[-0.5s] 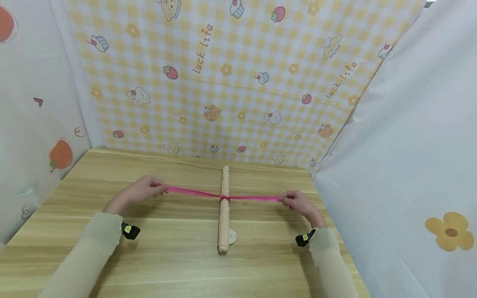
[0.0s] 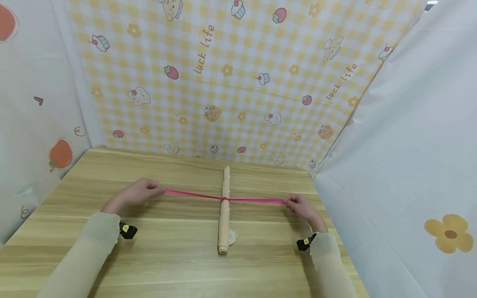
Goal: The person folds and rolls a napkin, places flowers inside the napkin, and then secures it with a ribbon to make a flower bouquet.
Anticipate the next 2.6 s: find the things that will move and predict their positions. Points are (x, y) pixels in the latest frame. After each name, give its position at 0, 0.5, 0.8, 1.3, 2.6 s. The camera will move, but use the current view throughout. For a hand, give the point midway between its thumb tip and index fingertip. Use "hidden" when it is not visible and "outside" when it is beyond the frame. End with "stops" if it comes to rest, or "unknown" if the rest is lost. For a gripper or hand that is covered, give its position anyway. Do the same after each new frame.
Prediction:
left hand: (153, 195) (157, 198) (157, 199) (151, 221) (178, 239)
right hand: (283, 205) (285, 206) (283, 207) (277, 217) (264, 233)

